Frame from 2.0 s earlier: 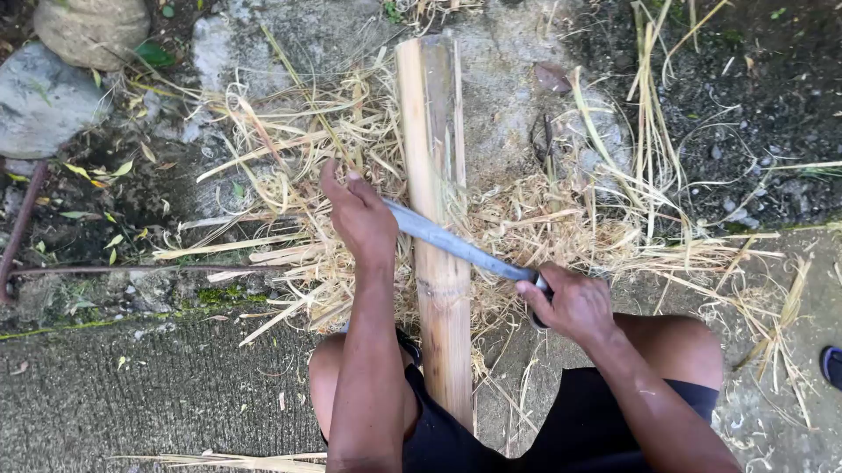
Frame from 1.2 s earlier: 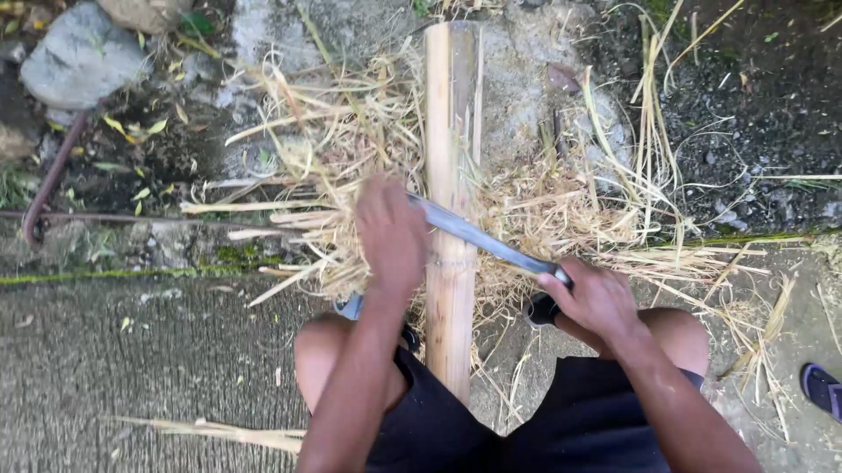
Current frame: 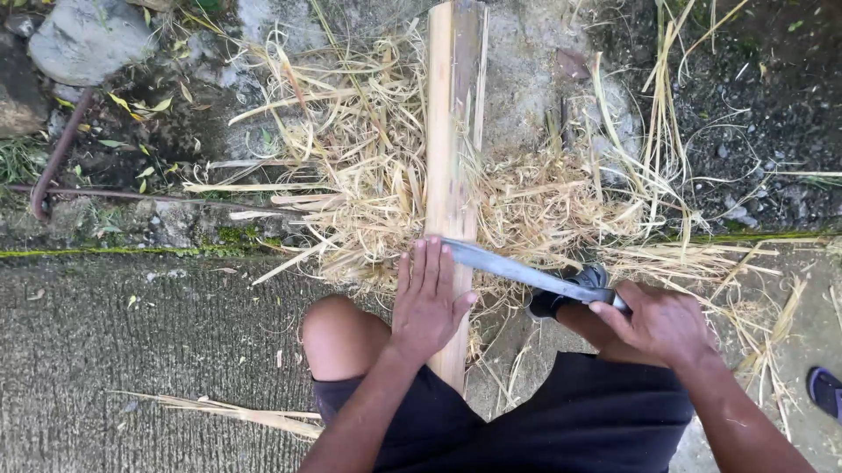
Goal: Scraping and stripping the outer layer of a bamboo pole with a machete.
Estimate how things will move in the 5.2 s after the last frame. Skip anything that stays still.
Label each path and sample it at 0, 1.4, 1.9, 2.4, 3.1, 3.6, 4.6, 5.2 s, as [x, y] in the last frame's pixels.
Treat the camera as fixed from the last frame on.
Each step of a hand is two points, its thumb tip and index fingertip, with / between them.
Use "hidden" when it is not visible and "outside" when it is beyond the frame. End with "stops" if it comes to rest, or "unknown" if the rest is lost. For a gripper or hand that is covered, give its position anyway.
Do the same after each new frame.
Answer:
machete with steel blade and dark handle: [533, 277] [557, 156] [546, 276] [541, 214] [533, 266] [538, 291] [520, 164] [505, 162]
left hand: [473, 294]/[443, 247] [489, 160]/[452, 103] [482, 292]/[444, 235] [482, 217]/[442, 158] [480, 270]/[448, 216] [475, 309]/[450, 252] [456, 164]/[415, 111] [444, 166]/[397, 113]
right hand: [594, 299]/[627, 297] [616, 199]/[660, 210] [614, 318]/[655, 314] [597, 254]/[634, 258] [585, 307]/[612, 306] [601, 328]/[635, 326] [578, 199]/[612, 203] [555, 189]/[585, 192]

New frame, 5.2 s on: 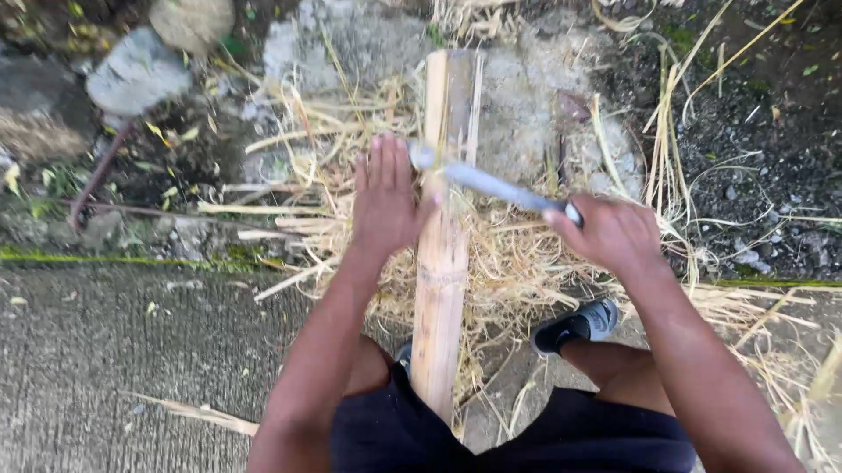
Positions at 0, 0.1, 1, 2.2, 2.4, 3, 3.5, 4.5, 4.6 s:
machete with steel blade and dark handle: [497, 188] [509, 251] [503, 317] [513, 191] [503, 132] [492, 120] [537, 243] [496, 142] [467, 193]
left hand: [438, 190]/[396, 140] [448, 259]/[415, 207] [452, 321]/[429, 267] [456, 181]/[418, 122] [451, 120]/[411, 64] [427, 110]/[392, 62] [472, 247]/[442, 197] [358, 78]/[380, 75] [334, 114]/[329, 95]
right hand: [547, 215]/[579, 219] [573, 285]/[600, 289] [556, 363]/[582, 362] [562, 223]/[580, 231] [555, 169]/[583, 177] [544, 155]/[574, 158] [595, 282]/[631, 291] [561, 180]/[593, 187] [539, 221]/[572, 221]

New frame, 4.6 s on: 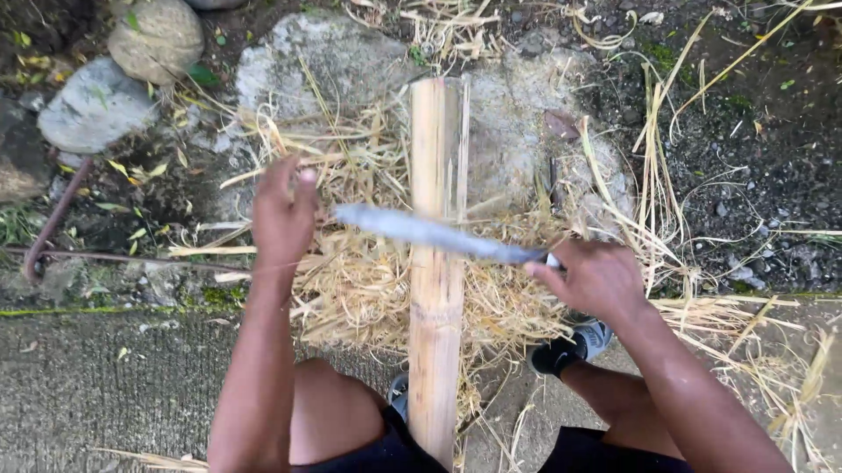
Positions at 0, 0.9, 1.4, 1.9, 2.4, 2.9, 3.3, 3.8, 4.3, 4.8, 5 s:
machete with steel blade and dark handle: [454, 240] [452, 143] [446, 196] [502, 306] [633, 253] [527, 320] [465, 303] [454, 213] [446, 105] [455, 261] [460, 259]
left hand: [314, 174]/[309, 154] [400, 101]/[367, 62] [402, 164]/[372, 133] [442, 368]/[421, 315] [487, 233]/[459, 176] [254, 195]/[174, 186] [421, 272]/[404, 250] [399, 163]/[379, 185] [379, 53]/[370, 68] [394, 221]/[386, 235] [392, 218]/[384, 221]
right hand: [529, 266]/[561, 263] [494, 164]/[537, 181] [489, 217]/[527, 221] [557, 367]/[581, 359] [623, 350]/[633, 369] [580, 396]/[603, 390] [511, 342]/[535, 339] [505, 238]/[537, 240] [494, 122]/[536, 130] [511, 283]/[551, 289] [507, 282]/[547, 285]

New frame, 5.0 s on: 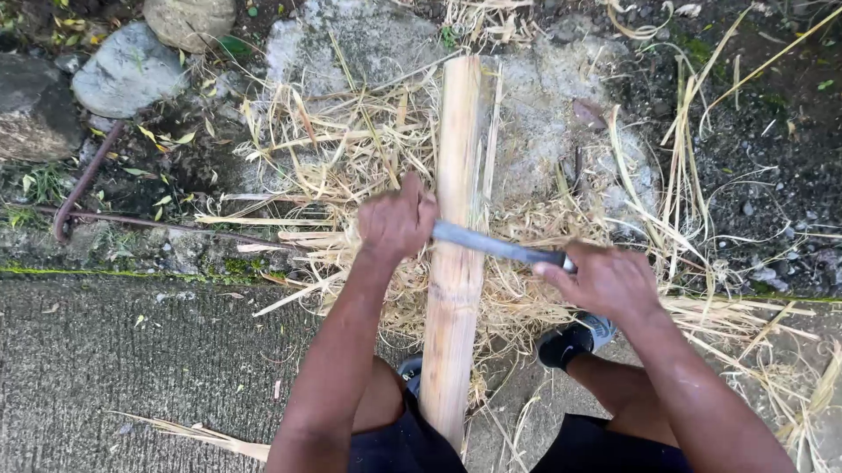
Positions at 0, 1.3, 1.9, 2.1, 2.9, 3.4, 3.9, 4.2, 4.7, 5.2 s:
machete with steel blade and dark handle: [489, 244] [474, 131] [474, 204] [477, 142] [479, 223] [486, 154] [483, 112] [496, 213] [496, 81] [498, 165]
left hand: [424, 198]/[414, 200] [403, 76]/[397, 85] [409, 153]/[401, 167] [413, 96]/[402, 109] [418, 174]/[407, 184] [418, 113]/[413, 110] [410, 70]/[404, 71] [436, 160]/[422, 168] [431, 36]/[415, 29] [429, 126]/[422, 131]
right hand: [536, 272]/[576, 278] [519, 154]/[561, 162] [526, 228]/[562, 236] [531, 165]/[571, 177] [527, 249]/[565, 253] [543, 172]/[590, 181] [533, 128]/[584, 139] [549, 236]/[585, 246] [545, 99]/[599, 108] [555, 187]/[612, 193]

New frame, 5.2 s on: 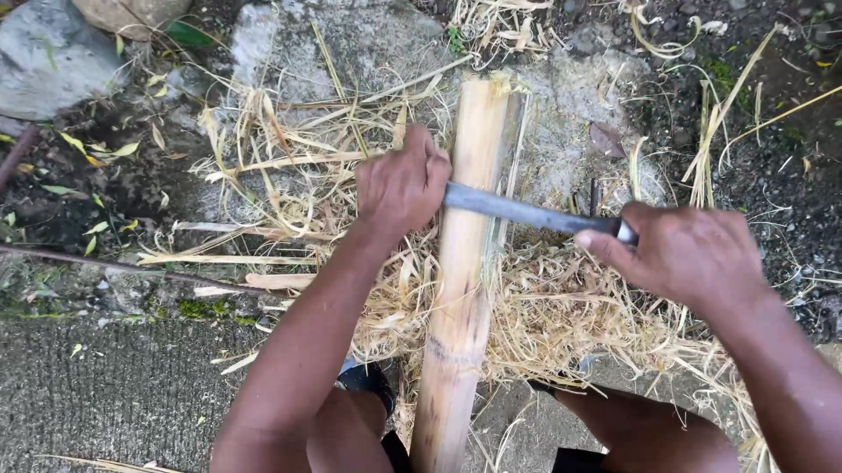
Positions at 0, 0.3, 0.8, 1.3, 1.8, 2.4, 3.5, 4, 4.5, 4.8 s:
machete with steel blade and dark handle: [520, 212] [522, 108] [494, 224] [508, 220] [519, 142] [479, 383] [489, 343] [487, 265] [503, 95] [473, 179]
left hand: [436, 154]/[426, 158] [430, 44]/[417, 54] [416, 159]/[403, 161] [447, 149]/[429, 142] [448, 58]/[432, 56] [423, 340]/[410, 338] [435, 284]/[421, 270] [449, 164]/[437, 98] outside/[412, 21] [408, 97]/[387, 82]
right hand: [588, 247]/[653, 257] [591, 141]/[654, 151] [554, 258]/[589, 255] [564, 255]/[593, 275] [569, 175]/[612, 194] [522, 403]/[554, 400] [534, 367]/[557, 368] [527, 301]/[544, 325] [554, 143]/[573, 135] [530, 217]/[566, 216]

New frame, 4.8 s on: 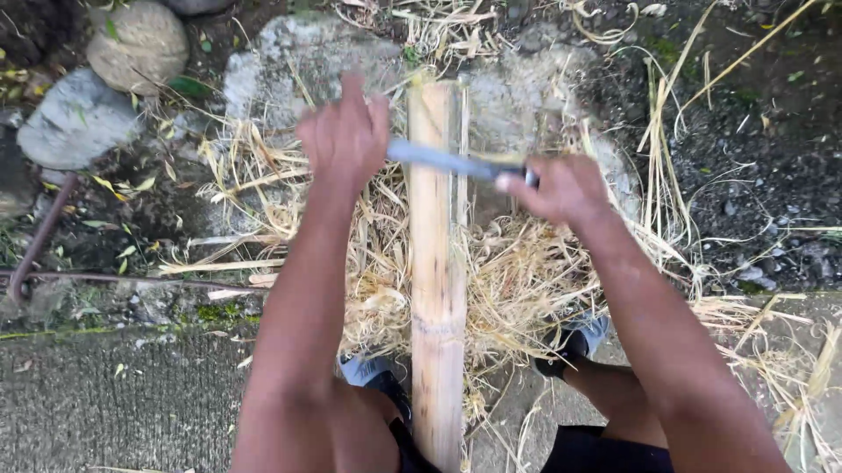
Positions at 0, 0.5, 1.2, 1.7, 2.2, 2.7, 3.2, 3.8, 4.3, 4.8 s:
machete with steel blade and dark handle: [445, 160] [470, 224] [457, 123] [481, 232] [463, 80] [474, 284] [463, 110] [483, 259] [465, 90] [472, 241]
left hand: [377, 94]/[360, 86] [405, 173]/[389, 156] [389, 69]/[373, 58] [409, 184]/[396, 168] unknown
right hand: [500, 188]/[536, 186] [521, 247]/[547, 250] [512, 149]/[558, 159] [537, 253]/[568, 253] [519, 102]/[569, 111] [530, 300]/[560, 294] [525, 134]/[573, 141] [540, 282]/[569, 285] [525, 116]/[570, 126] [531, 253]/[573, 254]

